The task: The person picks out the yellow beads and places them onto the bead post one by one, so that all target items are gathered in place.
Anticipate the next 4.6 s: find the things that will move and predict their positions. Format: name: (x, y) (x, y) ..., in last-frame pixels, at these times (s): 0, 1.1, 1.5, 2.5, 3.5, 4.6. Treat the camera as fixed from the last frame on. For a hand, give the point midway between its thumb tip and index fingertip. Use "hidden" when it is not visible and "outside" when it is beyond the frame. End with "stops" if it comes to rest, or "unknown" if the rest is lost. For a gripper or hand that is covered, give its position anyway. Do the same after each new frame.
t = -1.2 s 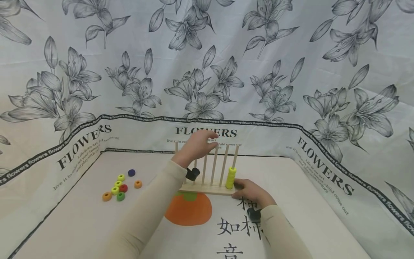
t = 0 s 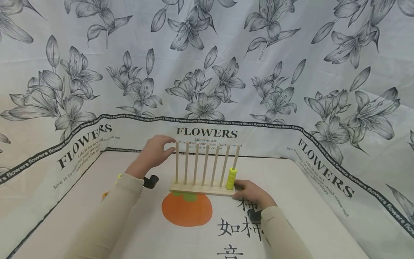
yellow bead: (115, 189) (115, 189) (115, 189) (115, 189) (116, 189) (126, 176)
left hand: (183, 145) (149, 159) (140, 165) (128, 183) (125, 190) (137, 177)

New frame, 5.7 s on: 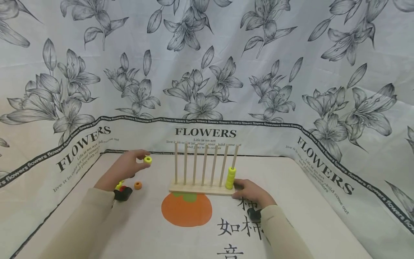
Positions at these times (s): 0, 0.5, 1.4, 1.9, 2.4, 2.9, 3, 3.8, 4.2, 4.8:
yellow bead: (148, 160) (160, 150) (183, 142) (194, 140) (206, 139) (218, 138) (221, 137) (235, 142) (238, 142) (238, 145)
left hand: (157, 160) (169, 151) (193, 144) (203, 142) (215, 141) (227, 139) (229, 138) (242, 142) (246, 142) (245, 145)

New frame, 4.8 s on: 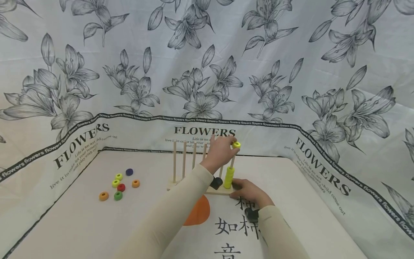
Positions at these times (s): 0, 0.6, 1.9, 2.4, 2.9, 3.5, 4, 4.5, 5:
yellow bead: (237, 145) (232, 165) stops
left hand: (244, 145) (243, 145) (206, 140) (183, 143) (170, 150) (156, 156) (143, 162) (135, 171) (128, 179)

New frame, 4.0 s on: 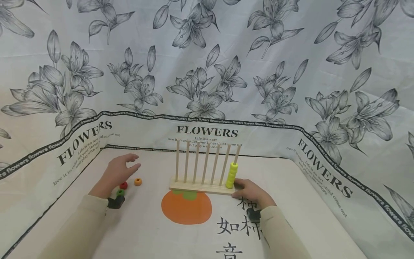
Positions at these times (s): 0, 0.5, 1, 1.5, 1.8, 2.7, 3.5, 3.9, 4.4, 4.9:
yellow bead: (118, 181) (118, 181) (118, 181) (118, 181) (118, 180) (111, 181) (111, 180) (111, 179) (116, 173) (126, 164)
left hand: (147, 161) (138, 170) (131, 177) (128, 182) (128, 183) (120, 183) (117, 182) (118, 181) (125, 175) (137, 166)

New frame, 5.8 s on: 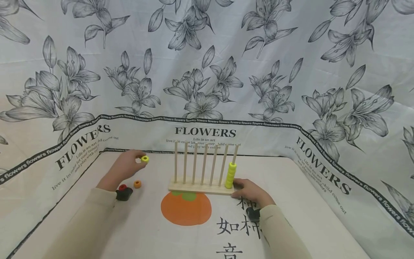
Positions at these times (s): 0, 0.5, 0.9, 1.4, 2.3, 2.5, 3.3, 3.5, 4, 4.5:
yellow bead: (145, 158) (155, 155) (164, 150) (175, 146) (196, 140) (202, 139) (214, 139) (218, 136) (227, 135) (234, 137)
left hand: (153, 160) (163, 157) (173, 151) (184, 147) (204, 141) (210, 139) (223, 140) (227, 137) (235, 136) (241, 138)

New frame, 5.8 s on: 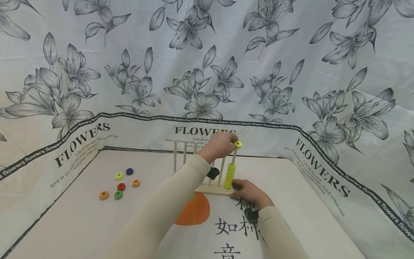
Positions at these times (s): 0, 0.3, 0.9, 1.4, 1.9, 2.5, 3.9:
yellow bead: (238, 144) (233, 162) stops
left hand: (244, 144) (241, 144) (230, 143) (214, 143) (196, 143) (177, 148) (138, 166)

